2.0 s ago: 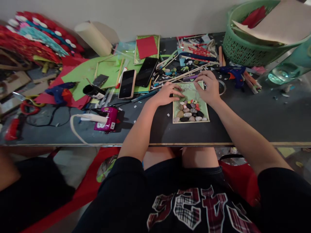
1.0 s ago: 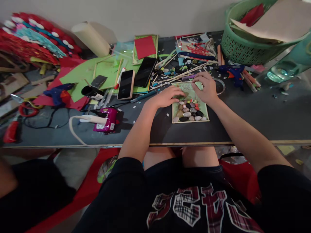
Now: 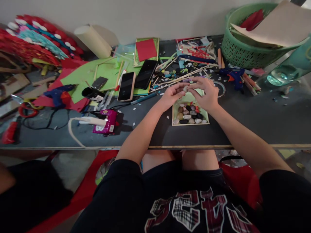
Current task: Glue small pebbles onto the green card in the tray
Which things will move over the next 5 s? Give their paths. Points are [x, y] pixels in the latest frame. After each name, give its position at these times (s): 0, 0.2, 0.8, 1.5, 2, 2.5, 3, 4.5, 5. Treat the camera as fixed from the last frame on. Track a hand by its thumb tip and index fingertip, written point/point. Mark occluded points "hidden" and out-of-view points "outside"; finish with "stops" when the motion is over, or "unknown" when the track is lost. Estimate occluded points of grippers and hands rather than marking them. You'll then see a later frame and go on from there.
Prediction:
right hand: [188, 89]/[187, 83] [202, 76]/[203, 68] [189, 87]/[190, 87] [187, 88]/[190, 89] [189, 87]/[191, 87] [187, 87]/[192, 85] [190, 90]/[192, 72] [190, 93]/[187, 81] [189, 94]/[186, 83]

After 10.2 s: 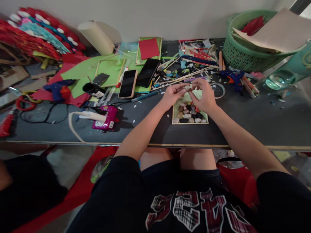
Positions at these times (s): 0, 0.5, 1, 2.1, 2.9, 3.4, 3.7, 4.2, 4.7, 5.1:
small white pebble: [187, 88] [186, 90] [188, 92] [183, 100] stops
left hand: [188, 90]/[191, 86] [188, 93]/[191, 84] [189, 94]/[193, 86] [181, 101]/[186, 97] [181, 101]/[187, 100] [180, 100]/[183, 103] [181, 101]/[186, 102] [184, 101]/[187, 98] [185, 99]/[186, 99] [174, 78]/[171, 85]
right hand: [190, 92]/[190, 83] [193, 90]/[190, 92] [194, 92]/[195, 93] [205, 86]/[205, 87] [204, 86]/[204, 87] [204, 87]/[203, 88] [207, 85]/[206, 84] [205, 87]/[202, 86] [202, 87]/[199, 86] [202, 87]/[200, 86]

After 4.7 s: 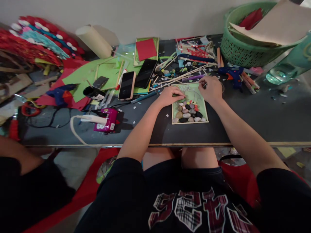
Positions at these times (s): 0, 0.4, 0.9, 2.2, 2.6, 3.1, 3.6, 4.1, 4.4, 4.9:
left hand: [184, 97]/[185, 98] [172, 77]/[170, 85] [170, 75]/[173, 84] [175, 74]/[178, 86] [172, 77]/[179, 88] [180, 85]/[183, 89] [184, 88]/[186, 89] [187, 93]/[186, 90] [183, 87]/[184, 88] [177, 79]/[183, 85]
right hand: [201, 85]/[198, 84] [201, 85]/[198, 84] [201, 86]/[199, 85] [199, 84]/[197, 85] [197, 84]/[196, 86] [188, 88]/[186, 89] [189, 88]/[188, 90] [191, 90]/[191, 93] [190, 87]/[191, 90] [187, 86]/[185, 88]

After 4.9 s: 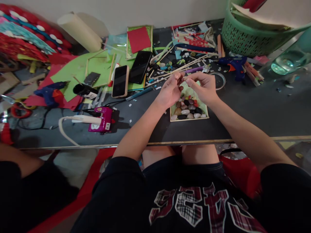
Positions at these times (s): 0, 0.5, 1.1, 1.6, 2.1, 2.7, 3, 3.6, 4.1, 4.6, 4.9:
thin roll of white tape: [218, 80] [218, 80] [208, 74] [201, 69] [191, 68] [190, 72] [191, 71] [190, 75] [192, 77] [195, 78] [198, 72]
left hand: [174, 73]/[181, 79] [177, 74]/[182, 85] [157, 65]/[166, 77] [156, 67]/[163, 76] [181, 80]/[180, 69] [183, 83]/[188, 74] [185, 84]/[188, 75] [185, 83]/[185, 75] [185, 85]/[187, 86] [188, 89]/[189, 86] [183, 81]/[183, 78]
right hand: [185, 79]/[183, 82] [183, 83]/[183, 86] [199, 80]/[207, 83] [194, 76]/[195, 74] [188, 79]/[184, 72] [186, 82]/[183, 84] [188, 81]/[185, 83] [189, 82]/[184, 82] [189, 86]/[187, 89] [193, 79]/[192, 85] [200, 73]/[201, 79]

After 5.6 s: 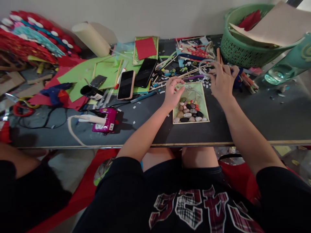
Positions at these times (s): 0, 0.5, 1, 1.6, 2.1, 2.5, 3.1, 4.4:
left hand: [183, 86]/[183, 83] [184, 90]/[187, 88] [183, 92]/[188, 87] [169, 74]/[185, 79] [165, 72]/[186, 86] [170, 74]/[191, 88] [176, 82]/[193, 85] [164, 70]/[178, 79]
right hand: [211, 73]/[208, 64] [193, 82]/[193, 83] [190, 85]/[191, 87] [195, 83]/[195, 84] [189, 87]/[190, 88] [187, 88]/[189, 88] [192, 84]/[196, 84] [197, 87]/[197, 82]

